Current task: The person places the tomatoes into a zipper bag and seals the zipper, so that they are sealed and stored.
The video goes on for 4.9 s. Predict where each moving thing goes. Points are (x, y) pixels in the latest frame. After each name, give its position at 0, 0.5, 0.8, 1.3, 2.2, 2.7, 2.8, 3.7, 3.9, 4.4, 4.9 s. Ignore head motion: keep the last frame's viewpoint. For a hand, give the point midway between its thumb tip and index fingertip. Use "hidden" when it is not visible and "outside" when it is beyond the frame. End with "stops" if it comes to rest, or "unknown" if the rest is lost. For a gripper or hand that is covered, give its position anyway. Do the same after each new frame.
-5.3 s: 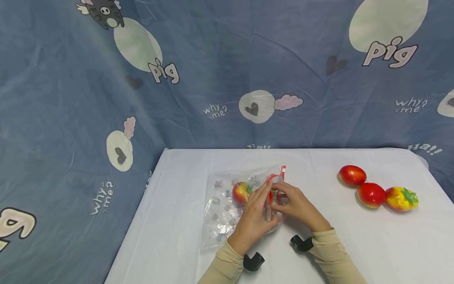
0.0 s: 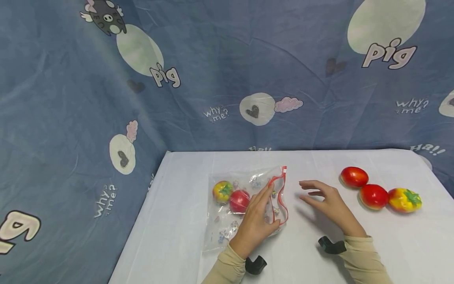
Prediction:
red and yellow tomato: (374, 197) (374, 197) (374, 197) (374, 197) (374, 197) (373, 197) (373, 197) (356, 195) (355, 195) (347, 195) (335, 195)
right hand: (293, 190) (318, 188) (334, 186) (352, 186) (357, 192) (356, 193) (355, 193) (343, 193) (342, 194) (338, 193) (326, 193)

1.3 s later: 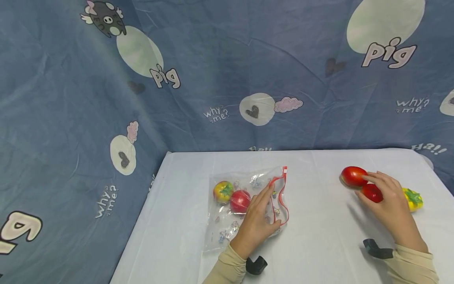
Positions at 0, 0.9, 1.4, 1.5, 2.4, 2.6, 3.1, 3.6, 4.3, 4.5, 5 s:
red and yellow tomato: (374, 196) (375, 197) (374, 197) (374, 197) (356, 195) (355, 195) (348, 194) (335, 195) (317, 199) (313, 199) (308, 199)
right hand: (352, 186) (358, 192) (357, 193) (356, 193) (343, 192) (343, 194) (338, 193) (326, 193) (310, 197) (307, 198) (302, 197)

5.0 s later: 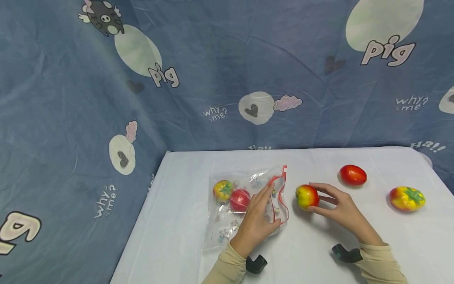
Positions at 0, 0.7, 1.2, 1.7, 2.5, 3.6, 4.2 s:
red and yellow tomato: (307, 197) (291, 199) (283, 197) (278, 199) (270, 201) (262, 201) (256, 201)
right hand: (302, 196) (286, 198) (277, 197) (269, 198) (266, 200) (262, 200) (257, 200)

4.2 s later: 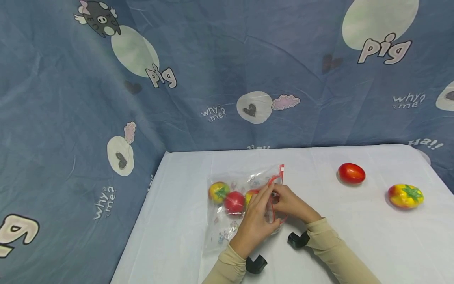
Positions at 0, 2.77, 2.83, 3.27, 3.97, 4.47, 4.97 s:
red and yellow tomato: (255, 200) hidden hidden hidden (240, 204) stops

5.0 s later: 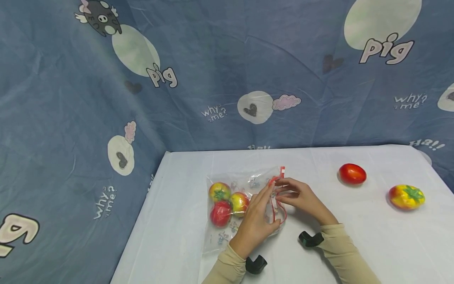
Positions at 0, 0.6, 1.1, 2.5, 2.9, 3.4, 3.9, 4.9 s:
oval red tomato: (353, 174) (353, 174) (353, 174) (352, 174) (347, 175) (336, 176) (322, 182) (301, 185)
right hand: (269, 191) (287, 182) (312, 173) (342, 171) (337, 172) (327, 174) (314, 179) (294, 183)

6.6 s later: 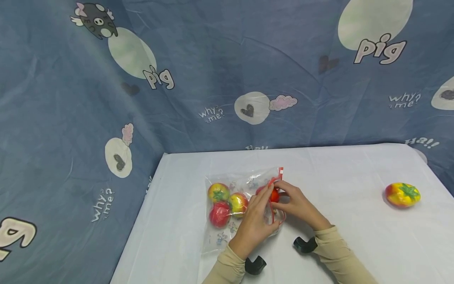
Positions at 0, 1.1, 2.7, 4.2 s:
oval red tomato: (267, 196) (260, 198) (249, 195) (242, 195)
right hand: (262, 197) (261, 199) (255, 196) (245, 190)

